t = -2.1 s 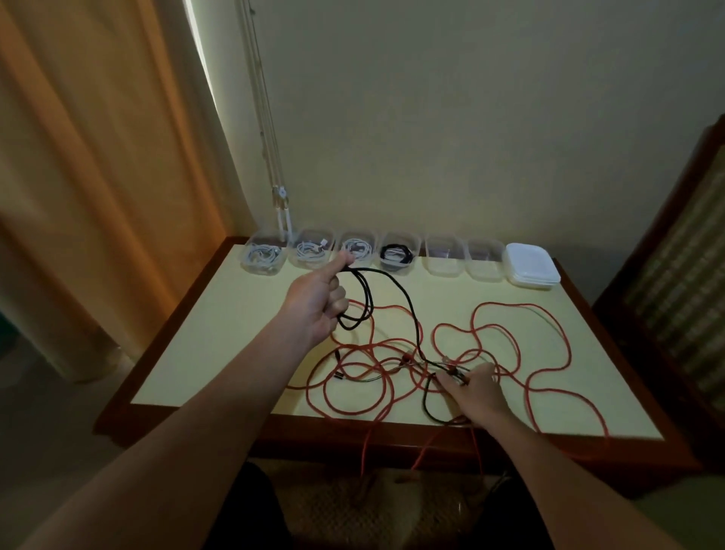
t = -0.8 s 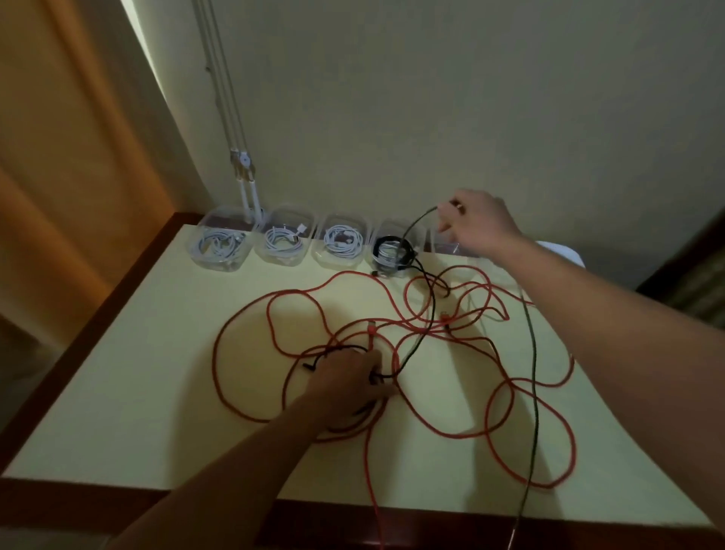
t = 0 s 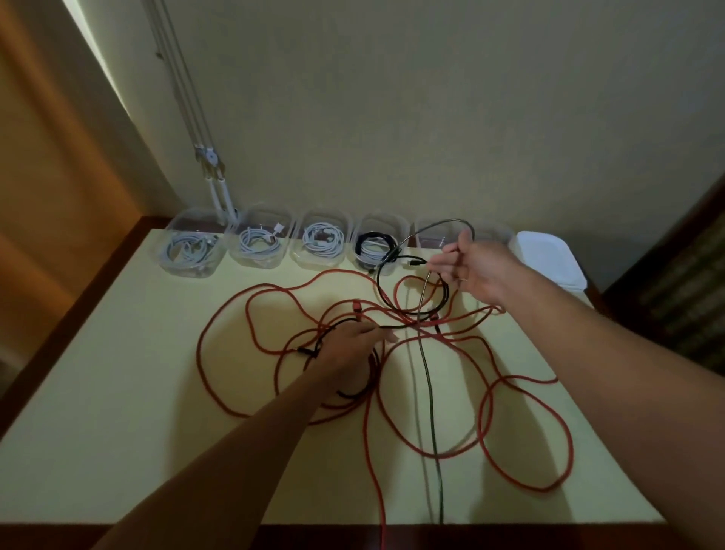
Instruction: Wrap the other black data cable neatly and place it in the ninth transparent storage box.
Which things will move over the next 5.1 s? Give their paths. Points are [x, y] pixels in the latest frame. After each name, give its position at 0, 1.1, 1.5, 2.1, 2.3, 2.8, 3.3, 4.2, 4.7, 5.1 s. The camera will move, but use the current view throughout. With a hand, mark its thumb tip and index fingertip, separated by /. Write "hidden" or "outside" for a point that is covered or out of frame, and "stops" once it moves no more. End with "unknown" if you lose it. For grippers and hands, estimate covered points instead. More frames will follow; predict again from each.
black data cable: [368, 335] [375, 336] [342, 322] [354, 333] [351, 330] [339, 321] [306, 250] [365, 21] hidden hidden
red data cable: [300, 363] [300, 363] [300, 363] [300, 363] [300, 363] [329, 371] [338, 340] [310, 377] stops
thin gray cable: [453, 255] [403, 354] [395, 320] [460, 228] stops
left hand: [387, 330]/[398, 340] [402, 319]/[395, 324] [361, 295]/[358, 306] [380, 325]/[375, 334] [376, 323]/[374, 332] [348, 294]/[346, 299] [301, 204]/[298, 206] outside unknown
right hand: [463, 232]/[443, 251] [400, 383]/[421, 411] [436, 385]/[440, 395] [451, 232]/[456, 263] [411, 320]/[435, 356] [388, 425]/[401, 440] [474, 185]/[473, 182] [403, 289]/[421, 314] unknown

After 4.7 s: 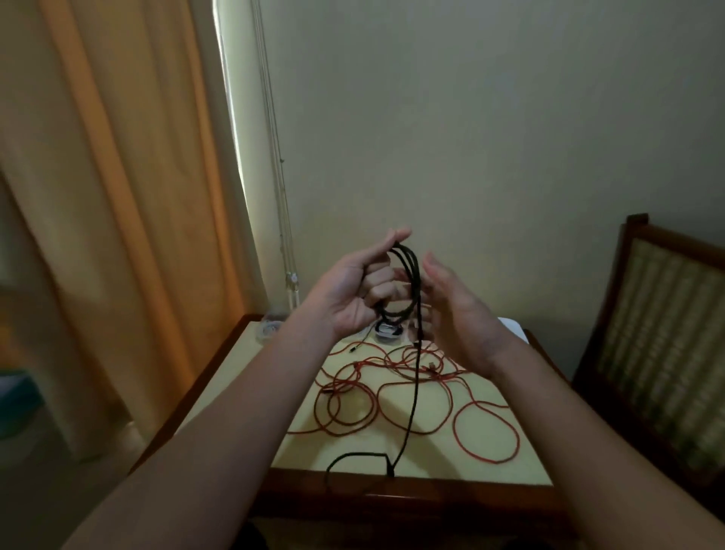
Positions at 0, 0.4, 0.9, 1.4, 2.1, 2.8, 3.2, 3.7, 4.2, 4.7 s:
black data cable: [401, 284] [424, 297] [373, 269] [370, 316] [434, 339] [426, 356] [418, 333] [359, 284] [399, 341] [433, 356]
left hand: [397, 241]/[415, 238] [411, 243]/[429, 257] [340, 218]/[355, 213] [355, 248]/[365, 236] [435, 278]/[450, 291] [426, 275]/[437, 291] [408, 277]/[421, 278] [320, 249]/[338, 237] [380, 286]/[392, 275] [446, 300]/[453, 309]
right hand: [418, 257]/[380, 278] [451, 263]/[429, 283] [467, 330]/[461, 341] [452, 335]/[458, 351] [473, 257]/[424, 320] [442, 280]/[419, 317] [452, 293]/[437, 330] [495, 342]/[489, 359] [435, 334]/[446, 349] [443, 279]/[462, 325]

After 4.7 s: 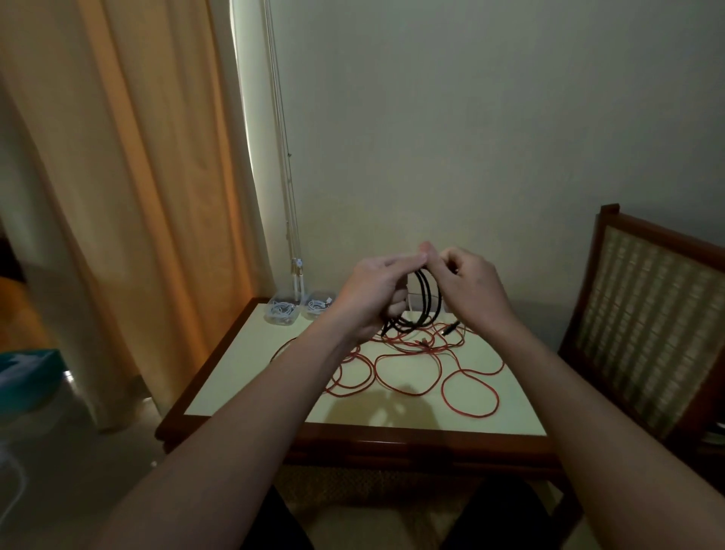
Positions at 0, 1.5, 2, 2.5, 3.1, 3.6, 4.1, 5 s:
black data cable: [417, 302] [411, 294] [410, 295] [402, 291] [395, 290] [397, 283] [399, 281] [407, 296]
left hand: [426, 258]/[432, 265] [408, 246]/[417, 253] [414, 253]/[420, 256] [415, 249]/[413, 253] [398, 247]/[402, 252] [389, 235]/[394, 237] [380, 238]/[387, 241] [390, 254]/[398, 256]
right hand: [424, 243]/[440, 281] [434, 290]/[427, 286] [431, 293]/[421, 285] [394, 315]/[393, 294] [442, 296]/[428, 293] [431, 286]/[425, 285] [418, 277]/[417, 274] [426, 291]/[421, 286]

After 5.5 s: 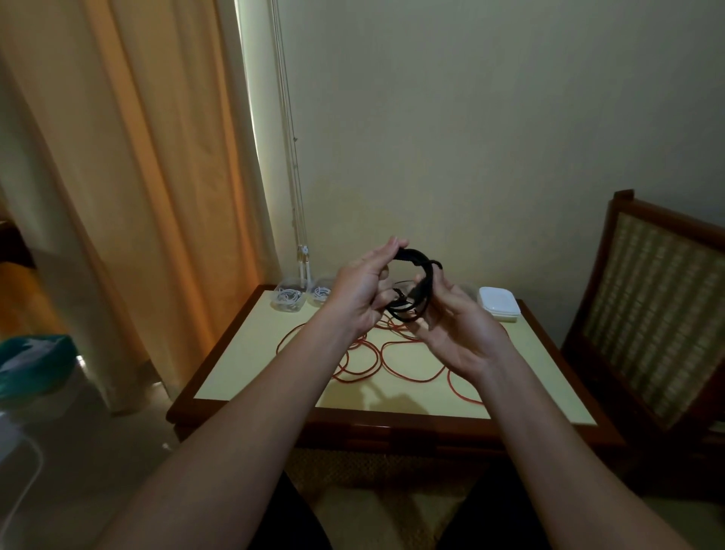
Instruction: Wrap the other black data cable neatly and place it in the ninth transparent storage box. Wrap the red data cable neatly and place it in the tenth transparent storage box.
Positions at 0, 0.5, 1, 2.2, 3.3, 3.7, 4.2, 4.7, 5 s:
black data cable: [412, 285] [422, 282] [414, 304] [435, 292] [428, 298] stops
red data cable: [457, 378] [457, 378] [457, 378] [457, 378] [457, 378] [469, 370] [484, 366] [492, 357] [498, 345]
left hand: [396, 242]/[406, 244] [413, 239]/[417, 245] [390, 265]/[408, 272] [398, 338]/[388, 316] [395, 338]/[391, 326] [393, 339]/[389, 324] [364, 354]/[368, 345] [419, 369]/[420, 360] [421, 310]/[424, 317]
right hand: [429, 274]/[420, 270] [416, 283]/[417, 281] [432, 308]/[426, 297] [447, 291]/[447, 290] [435, 291]/[435, 288] [454, 352]/[452, 346] [488, 331]/[484, 339] [488, 313]/[482, 320] [468, 300]/[470, 311]

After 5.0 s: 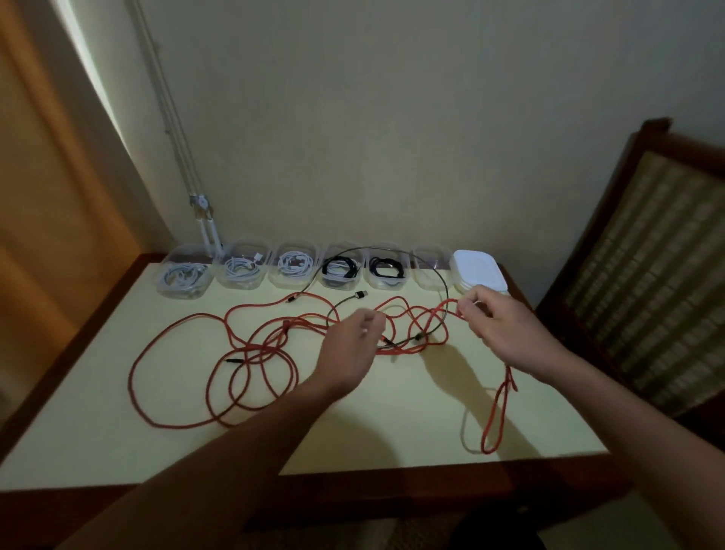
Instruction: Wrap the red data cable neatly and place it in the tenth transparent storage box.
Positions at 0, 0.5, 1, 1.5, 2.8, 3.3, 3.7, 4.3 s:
red data cable: [502, 369] [455, 311] [436, 303] [424, 329] [474, 361] [478, 367] [413, 317] [261, 267]
left hand: [383, 314]/[387, 321] [337, 228]/[347, 223] [253, 292]/[260, 277] [383, 290]/[406, 270] [453, 314]/[520, 281] [453, 290]/[506, 308] [374, 246]/[425, 244] [208, 242]/[233, 205]
right hand: [460, 300]/[463, 319] [453, 318]/[478, 340] [464, 360]/[475, 379] [437, 330]/[418, 364] [530, 268]/[473, 329] [521, 283]/[474, 371] [528, 270]/[507, 339] [521, 344]/[540, 368]

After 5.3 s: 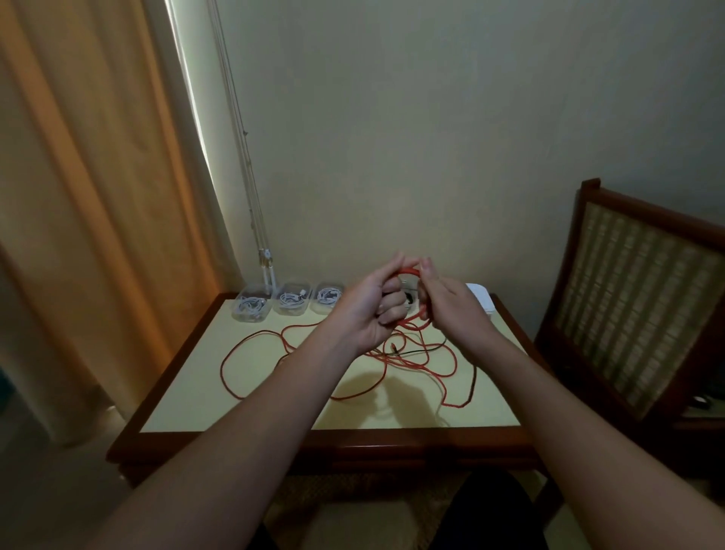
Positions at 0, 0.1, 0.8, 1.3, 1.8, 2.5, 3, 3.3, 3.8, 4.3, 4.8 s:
red data cable: [412, 295] [415, 292] [412, 304] [407, 293] [319, 280] [384, 301] [384, 300] [387, 309] [378, 303] [323, 302] [382, 320]
left hand: [403, 256]/[421, 263] [406, 255]/[426, 260] [399, 268]/[400, 288] [399, 261]/[411, 265] [302, 267]/[315, 259] [381, 286]/[396, 283] [381, 265]/[385, 276] [387, 277]/[401, 277] [370, 271]/[382, 275] [309, 290]/[321, 280] [377, 300]/[384, 294]
right hand: [425, 257]/[414, 302] [433, 252]/[407, 278] [423, 260]/[413, 299] [415, 258]/[413, 291] [433, 292]/[439, 305] [404, 266]/[410, 292] [391, 265]/[399, 299] [389, 274]/[398, 304] [393, 280]/[402, 305] [423, 318]/[429, 326] [391, 303]/[402, 317]

